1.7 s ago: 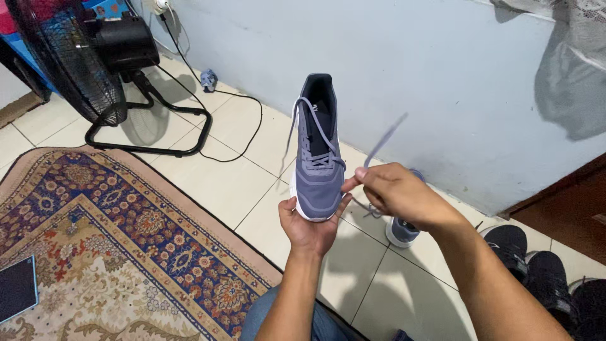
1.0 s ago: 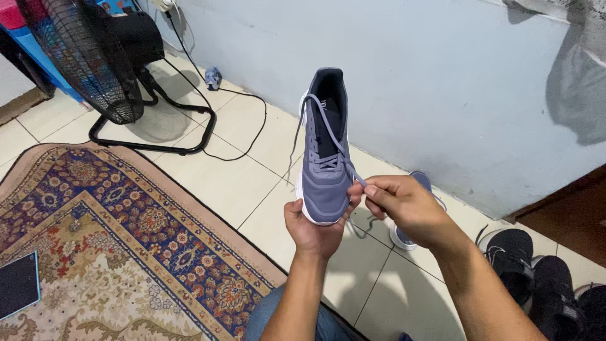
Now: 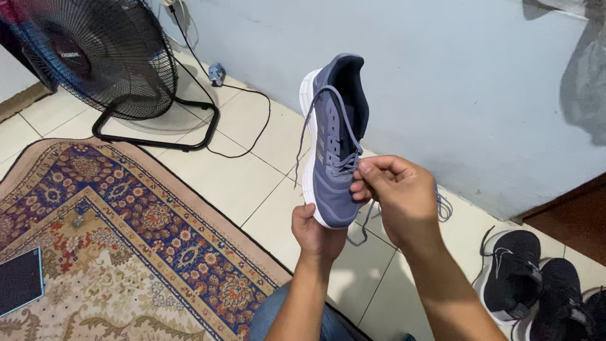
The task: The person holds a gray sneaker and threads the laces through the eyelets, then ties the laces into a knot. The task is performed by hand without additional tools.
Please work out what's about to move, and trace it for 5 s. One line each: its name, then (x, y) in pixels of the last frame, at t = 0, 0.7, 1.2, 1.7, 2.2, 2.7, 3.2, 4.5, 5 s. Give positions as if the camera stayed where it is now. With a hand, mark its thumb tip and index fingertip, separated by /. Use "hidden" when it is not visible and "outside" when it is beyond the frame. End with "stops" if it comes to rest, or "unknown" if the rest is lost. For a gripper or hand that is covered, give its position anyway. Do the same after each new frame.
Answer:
gray-purple sneaker with white sole: (333, 147) (346, 145) (356, 157) (363, 163) (373, 153) (371, 145) (372, 144) (373, 157) (375, 155)
gray-purple shoelace: (347, 161) (360, 160) (369, 164) (373, 168) (378, 170) (339, 177) (345, 177) (372, 176) (367, 186)
left hand: (310, 203)/(340, 172) (318, 206)/(337, 163) (332, 202)/(331, 172) (360, 209)/(340, 178) (357, 194)/(338, 178) (335, 193)/(335, 183) (339, 193)/(337, 179) (355, 194)/(348, 184) (360, 202)/(353, 186)
right hand: (365, 165)/(357, 166) (373, 162)/(370, 159) (370, 170)/(368, 171) (368, 181)/(367, 183) (364, 186)/(363, 191) (350, 184)/(352, 181) (350, 182)/(352, 183) (364, 189)/(365, 185) (368, 188)/(367, 174)

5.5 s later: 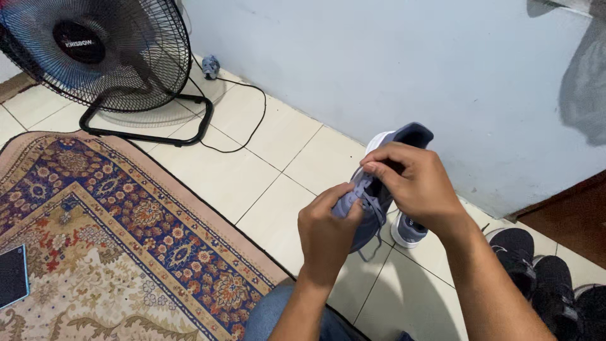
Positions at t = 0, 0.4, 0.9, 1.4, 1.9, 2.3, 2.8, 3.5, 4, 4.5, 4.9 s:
gray-purple sneaker with white sole: (369, 189) (364, 176) (363, 167) (366, 178) (363, 179) (364, 175) (365, 180) (365, 179) (357, 179) (365, 177) (360, 179)
gray-purple shoelace: (365, 192) (358, 183) (358, 184) (362, 184) (357, 190) (355, 190) (360, 186) (358, 186) stops
left hand: (357, 200)/(350, 184) (345, 194)/(338, 178) (343, 195)/(338, 179) (343, 196)/(337, 180) (341, 196)/(334, 179) (346, 198)/(338, 180) (342, 196)/(334, 180) (341, 196)/(334, 180) (336, 194)/(328, 178) (347, 199)/(339, 183) (339, 196)/(331, 181)
right hand: (371, 166)/(367, 164) (390, 179)/(387, 174) (359, 191)/(360, 189) (419, 178)/(415, 189) (385, 178)/(389, 174) (367, 185)/(361, 190) (400, 177)/(401, 183) (377, 183)/(374, 188) (394, 173)/(395, 170) (363, 183)/(362, 191) (397, 168)/(394, 170)

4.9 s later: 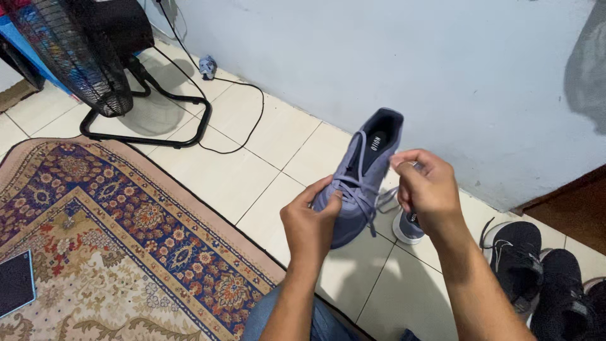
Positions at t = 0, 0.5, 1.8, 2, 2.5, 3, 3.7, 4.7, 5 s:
right hand: (396, 163)/(393, 166) (347, 180)/(346, 186) (380, 171)/(379, 178) (390, 168)/(388, 174) (347, 179)/(351, 189) (386, 167)/(385, 176) (350, 184)/(355, 190) (365, 172)/(365, 172) (357, 177)/(360, 187)

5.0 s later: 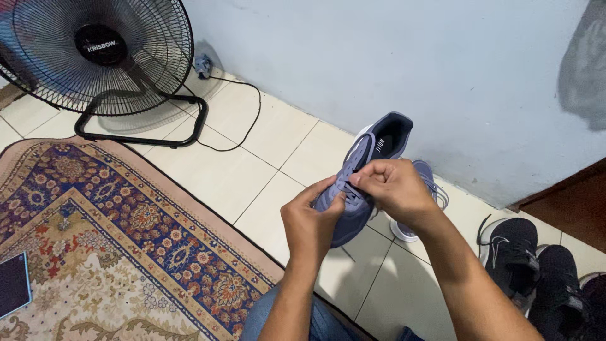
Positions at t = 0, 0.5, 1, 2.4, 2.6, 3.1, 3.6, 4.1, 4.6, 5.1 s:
gray-purple sneaker with white sole: (362, 172) (353, 170) (364, 176) (345, 205) (343, 204) (371, 195) (413, 201) (494, 224) (454, 216) (436, 215)
gray-purple shoelace: (350, 186) (345, 184) (360, 189) (353, 215) (349, 213) (370, 204) (423, 209) (504, 222) (453, 215) (438, 217)
left hand: (342, 195)/(333, 178) (334, 187)/(322, 172) (366, 213)/(352, 175) (349, 200)/(325, 165) (349, 200)/(322, 165) (357, 185)/(345, 162) (401, 203)/(365, 168) (385, 252)/(372, 249) (386, 255)/(382, 239) (383, 238)/(386, 231)
right hand: (354, 177)/(358, 187) (388, 176)/(383, 171) (386, 178)/(394, 156) (380, 216)/(378, 217) (374, 207)/(360, 201) (434, 225)/(443, 208) (469, 266)/(466, 248) (604, 217)/(594, 210) (540, 195)/(549, 181) (514, 202)/(523, 187)

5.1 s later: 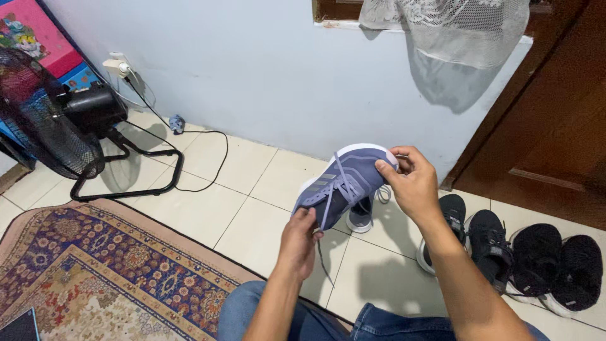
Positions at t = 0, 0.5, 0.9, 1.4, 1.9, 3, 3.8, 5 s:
gray-purple sneaker with white sole: (344, 185) (342, 182) (346, 182) (350, 189) (309, 165) (289, 164) (282, 163) (307, 169)
gray-purple shoelace: (341, 184) (340, 181) (344, 184) (348, 187) (312, 162) (297, 171) (295, 175) (305, 165)
left hand: (316, 211)/(320, 207) (320, 211)/(313, 211) (310, 219)/(304, 209) (329, 227)/(316, 188) (307, 195)/(283, 173) (289, 198)/(266, 175) (287, 194)/(255, 169) (299, 201)/(280, 173)
right hand: (380, 161)/(386, 152) (383, 161)/(390, 152) (388, 165)/(397, 155) (378, 145)/(379, 135) (338, 196)/(341, 191) (341, 217)/(340, 222) (337, 239)/(338, 246) (327, 160)/(331, 151)

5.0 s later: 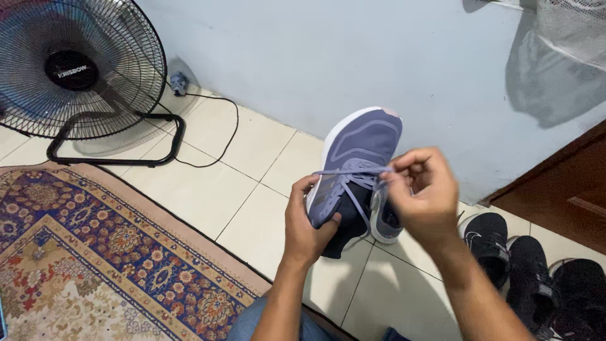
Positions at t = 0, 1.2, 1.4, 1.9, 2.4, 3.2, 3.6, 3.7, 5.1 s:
gray-purple shoelace: (358, 176) (367, 188) (360, 185) (358, 185) (353, 184) (352, 185) (354, 183) (349, 183) (358, 183)
left hand: (336, 217)/(316, 178) (332, 216)/(312, 182) (331, 217)/(308, 181) (333, 220)/(310, 178) (326, 210)/(313, 184) (331, 213)/(320, 185) (325, 212)/(320, 185) (322, 210)/(320, 187) (340, 215)/(339, 198)
right hand: (390, 176)/(398, 165) (505, 200)/(494, 181) (469, 196)/(458, 182) (426, 202)/(415, 191) (413, 194)/(404, 196) (363, 214)/(362, 215) (370, 227)/(369, 229) (368, 234)/(367, 235) (355, 198)/(349, 194)

